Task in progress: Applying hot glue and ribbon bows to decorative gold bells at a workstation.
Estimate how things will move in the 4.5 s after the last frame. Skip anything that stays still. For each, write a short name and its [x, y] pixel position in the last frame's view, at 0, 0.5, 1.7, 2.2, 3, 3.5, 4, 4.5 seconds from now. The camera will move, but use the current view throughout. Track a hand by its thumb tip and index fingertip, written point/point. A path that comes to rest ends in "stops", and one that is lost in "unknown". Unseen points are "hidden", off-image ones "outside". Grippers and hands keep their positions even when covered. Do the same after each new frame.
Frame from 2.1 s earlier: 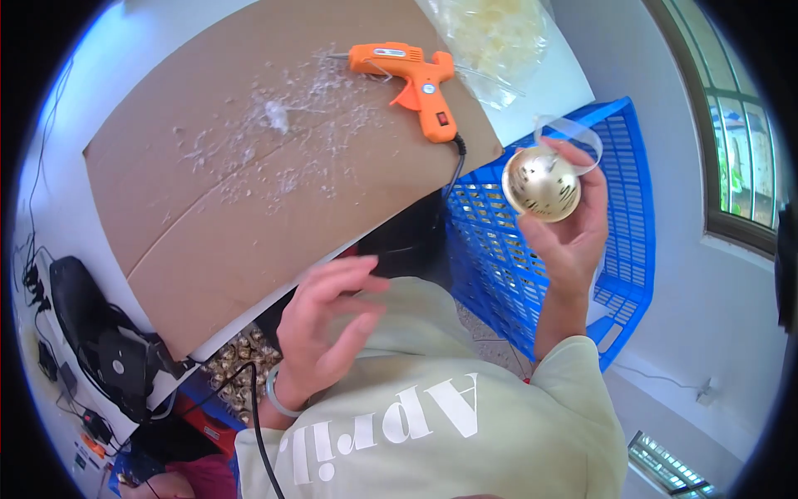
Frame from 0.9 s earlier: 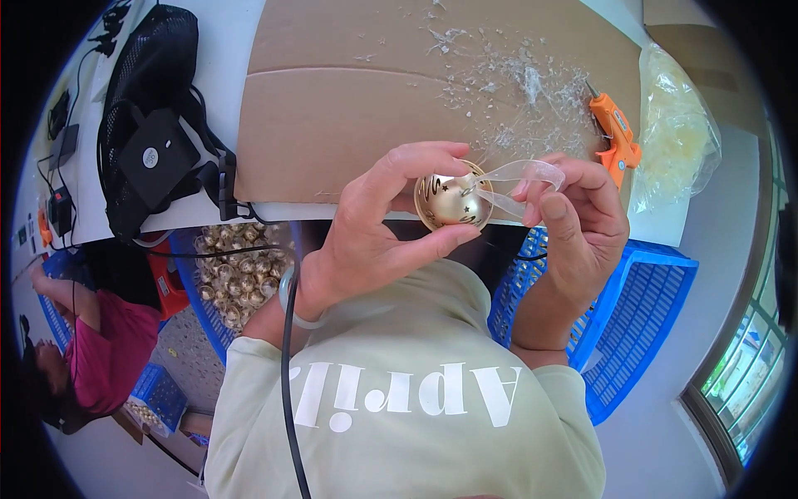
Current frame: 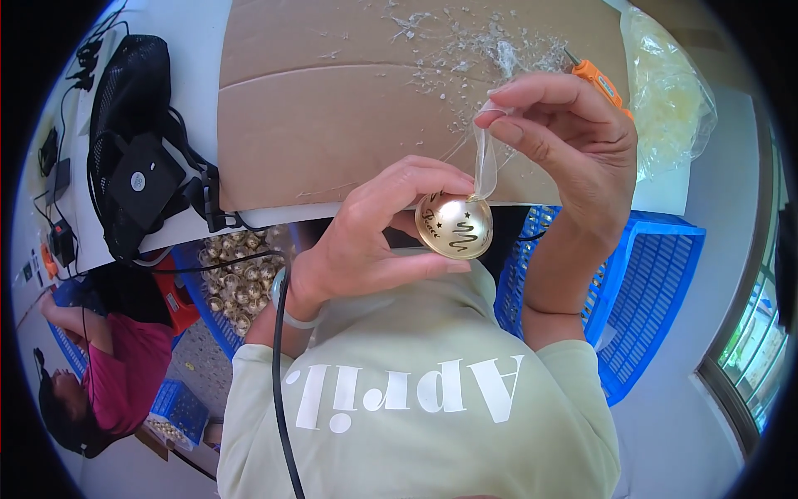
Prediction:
gold bell with ribbon loop: [454, 223] [458, 233] [399, 154] [397, 159] [394, 162] [399, 164] [373, 156] [400, 156]
orange hot glue gun: [598, 82] [598, 82] [565, 148] [535, 143] [540, 147] [540, 151] [607, 109] [612, 118]
left hand: [461, 265]/[472, 187] [462, 268]/[475, 200] [416, 195]/[389, 113] [415, 197]/[388, 115] [414, 204]/[385, 117] [417, 208]/[388, 119] [389, 200]/[347, 115] [404, 194]/[377, 113]
right hand: [499, 127]/[499, 83] [442, 113]/[443, 101] [561, 213]/[557, 156] [541, 197]/[530, 157] [545, 199]/[537, 156] [545, 204]/[539, 157] [594, 143]/[586, 128] [676, 110]/[683, 112]

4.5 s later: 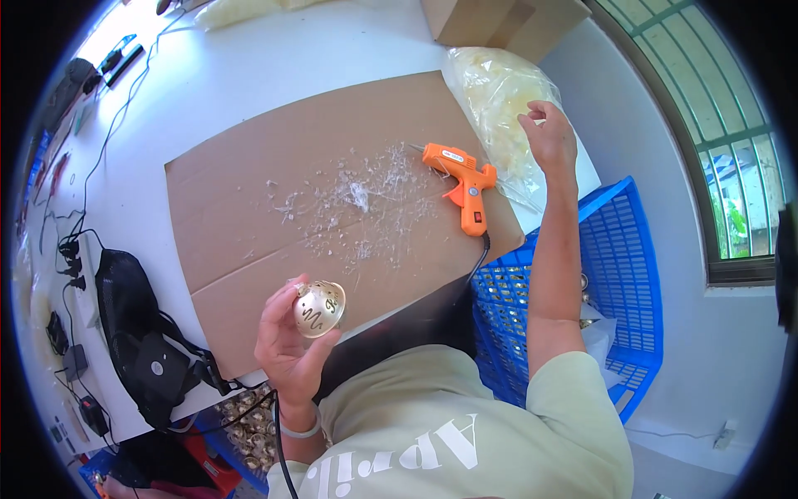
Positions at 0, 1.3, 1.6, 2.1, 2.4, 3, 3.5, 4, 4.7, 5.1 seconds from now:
gold bell with ribbon loop: [319, 308] [305, 310] [315, 312] [315, 311] [314, 313] [310, 311] [309, 313] [309, 311] [306, 310] [278, 310]
sheer ribbon bow: hidden hidden hidden hidden hidden hidden hidden [562, 108] [513, 131] [339, 257]
left hand: [335, 331]/[291, 287] [321, 331]/[284, 290] [327, 333]/[292, 289] [326, 330]/[290, 287] [325, 334]/[288, 289] [323, 331]/[283, 286] [323, 333]/[282, 289] [322, 332]/[283, 288] [320, 334]/[279, 284] [293, 333]/[249, 287]
right hand: [527, 115]/[537, 109] [554, 100]/[553, 96] [565, 115]/[562, 105] [570, 124]/[562, 103] [531, 122]/[531, 121] [551, 121]/[549, 120] [552, 118]/[541, 102] [565, 117]/[567, 100] [509, 130]/[508, 124] [342, 248]/[336, 233]

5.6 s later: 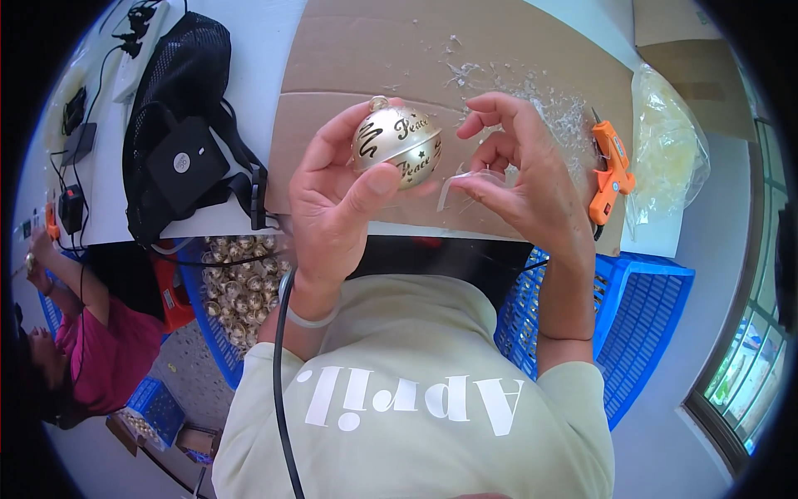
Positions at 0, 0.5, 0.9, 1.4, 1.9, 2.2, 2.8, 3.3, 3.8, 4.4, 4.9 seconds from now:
gold bell with ribbon loop: [399, 145] [407, 150] [400, 153] [439, 190] [443, 209] [444, 199] [444, 202] [446, 206] [448, 205] [459, 198] [470, 232]
sheer ribbon bow: [468, 180] [479, 173] [473, 147] [465, 189] [465, 187] [459, 174] [459, 172] [466, 182] [470, 176] [483, 177] [499, 213]
left hand: [387, 169]/[373, 103] [377, 153]/[389, 108] [377, 163]/[382, 111] [453, 225]/[444, 152] [455, 242]/[454, 171] [454, 239]/[448, 162] [455, 238]/[450, 163] [459, 240]/[456, 167] [461, 239]/[460, 168] [467, 233]/[471, 166] [469, 252]/[489, 202]
right hand: [459, 178]/[472, 110] [457, 184]/[466, 138] [488, 171]/[491, 151] [487, 198]/[488, 182] [484, 199]/[495, 164] [497, 209]/[489, 196] [484, 214]/[465, 195] [489, 208]/[474, 191] [496, 209]/[478, 192] [505, 202]/[497, 185] [512, 230]/[511, 218]

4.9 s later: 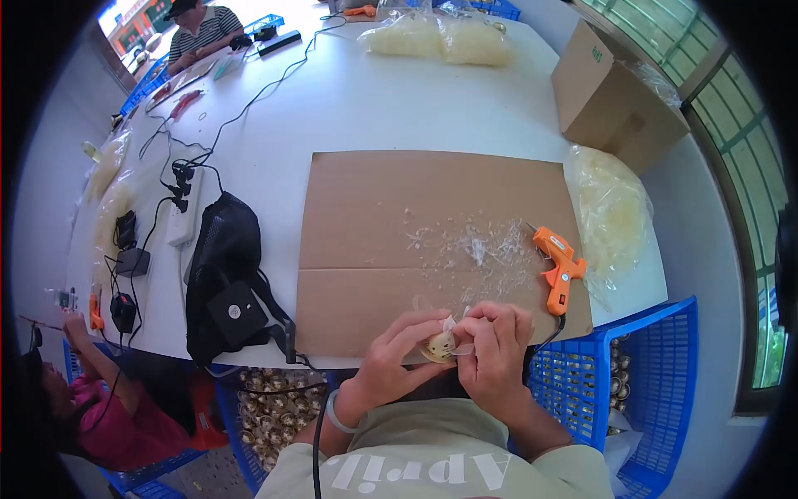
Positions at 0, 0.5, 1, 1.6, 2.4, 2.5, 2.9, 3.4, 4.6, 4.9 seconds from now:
gold bell with ribbon loop: [439, 346] [442, 328] [435, 357] hidden hidden hidden hidden hidden hidden hidden
sheer ribbon bow: [456, 327] [449, 306] [436, 335] hidden hidden hidden hidden hidden hidden hidden
gold bell with ribbon loop: hidden hidden hidden hidden hidden hidden hidden [581, 334] [406, 302] [395, 290]
left hand: [445, 361]/[445, 321] [451, 353]/[440, 304] [437, 385]/[422, 333] [295, 414]/[281, 396] [371, 394]/[374, 383] [385, 398]/[389, 388] [430, 397]/[439, 390] [506, 363]/[510, 318] [424, 326]/[398, 269] [412, 312]/[397, 259]
right hand: [470, 337]/[462, 328] [478, 322]/[477, 306] [671, 331]/[666, 333] [588, 329]/[587, 337] [584, 333]/[589, 329] [611, 316]/[623, 308] [609, 326]/[611, 325] [561, 348]/[599, 312] [442, 271]/[439, 257] [465, 275]/[455, 264]

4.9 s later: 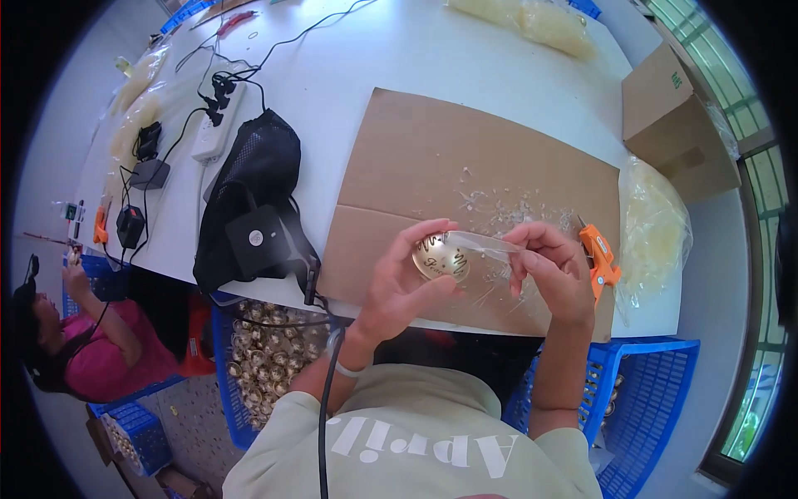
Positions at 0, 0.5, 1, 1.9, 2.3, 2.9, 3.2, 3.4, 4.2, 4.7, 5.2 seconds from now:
orange hot glue gun: [601, 262] [601, 262] [601, 262] [601, 262] [601, 262] [601, 262] [601, 262] [601, 263] [626, 266] [548, 279] [532, 285]
gold bell with ribbon loop: [441, 257] [449, 275] [454, 296] [455, 301] [456, 304] [466, 317] [461, 292] [459, 277] [448, 268] stops
left hand: [455, 284]/[448, 225] [455, 298]/[452, 236] [464, 319]/[471, 271] [463, 323]/[456, 274] [461, 328]/[454, 281] [474, 342]/[467, 295] [473, 319]/[459, 271] [469, 302]/[453, 257] [462, 286]/[445, 247] [464, 288]/[448, 246] [462, 293]/[447, 248]
right hand: [518, 260]/[510, 246] [529, 226]/[518, 224] [524, 222]/[509, 229] [504, 230]/[495, 212] [506, 224]/[500, 214] [464, 247]/[461, 236] [576, 262]/[590, 258] [589, 284]/[604, 289] [609, 291]/[613, 265] [552, 310]/[541, 287] [534, 313]/[528, 292]

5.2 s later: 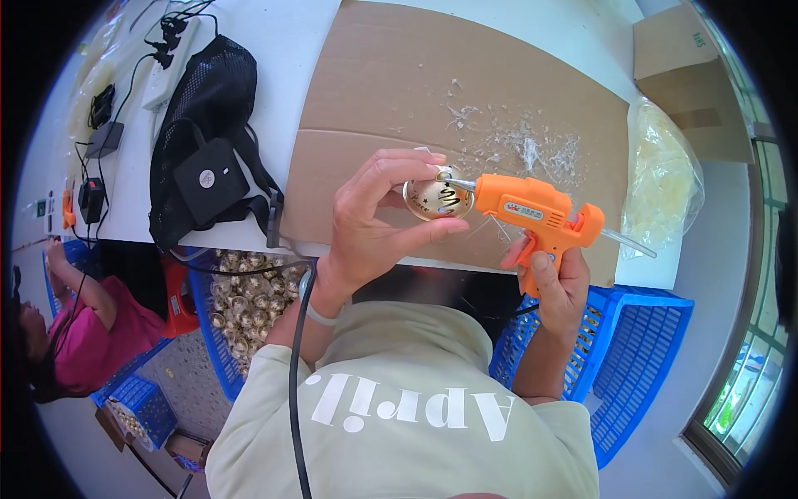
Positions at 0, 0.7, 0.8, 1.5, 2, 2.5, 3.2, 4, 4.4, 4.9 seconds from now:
orange hot glue gun: [540, 220] [542, 218] [543, 218] [538, 221] [545, 225] [604, 202] stops
gold bell with ribbon loop: [438, 195] [440, 197] [439, 197] [436, 197] [436, 201] [462, 218] [465, 229] [423, 204] [407, 214] [409, 216]
sheer ribbon bow: hidden hidden hidden hidden hidden hidden hidden [484, 183] [480, 182] [462, 201]
left hand: [455, 224]/[437, 170] [459, 227]/[436, 174] [458, 227]/[435, 174] [455, 227]/[432, 175] [452, 230]/[432, 179] [465, 245]/[456, 196] [466, 258]/[462, 209] [431, 239]/[397, 173] [411, 255]/[372, 181] [410, 260]/[378, 182]
right hand: [539, 252]/[531, 227] [538, 254]/[533, 228] [541, 253]/[533, 227] [533, 259]/[530, 233] [544, 257]/[542, 229] [604, 221]/[597, 217] [672, 208]/[674, 207] [498, 208]/[492, 202] [471, 202]/[470, 186] [459, 213]/[442, 189]

